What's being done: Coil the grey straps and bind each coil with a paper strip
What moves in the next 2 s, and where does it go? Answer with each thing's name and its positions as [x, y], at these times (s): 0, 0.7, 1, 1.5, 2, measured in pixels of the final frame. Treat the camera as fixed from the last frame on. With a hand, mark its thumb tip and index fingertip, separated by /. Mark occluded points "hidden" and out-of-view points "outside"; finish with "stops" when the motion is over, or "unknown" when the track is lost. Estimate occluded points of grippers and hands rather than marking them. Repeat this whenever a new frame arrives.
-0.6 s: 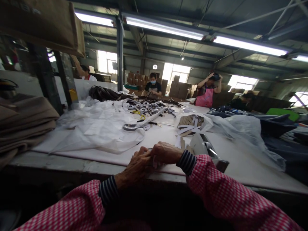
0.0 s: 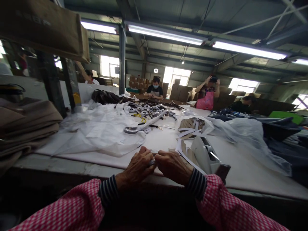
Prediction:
coiled grey strap with paper band: [153, 160] [149, 154] [149, 153] [150, 151] [151, 147]
left hand: [154, 164]/[153, 165] [152, 156]/[148, 158] [152, 156]/[150, 157] [153, 154]/[151, 155] [154, 149]/[151, 150]
right hand: [159, 162]/[157, 165] [179, 159]/[174, 145] [226, 157]/[229, 164] [226, 160]/[226, 164] [227, 172]/[230, 179]

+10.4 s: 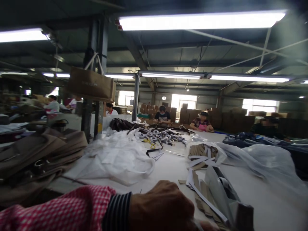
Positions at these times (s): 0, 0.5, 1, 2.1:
long grey strap: [198, 225] [176, 208] [184, 219] [174, 227]
left hand: [189, 230]/[183, 226] [161, 203]/[159, 212] [177, 208]/[181, 225] [167, 230]/outside

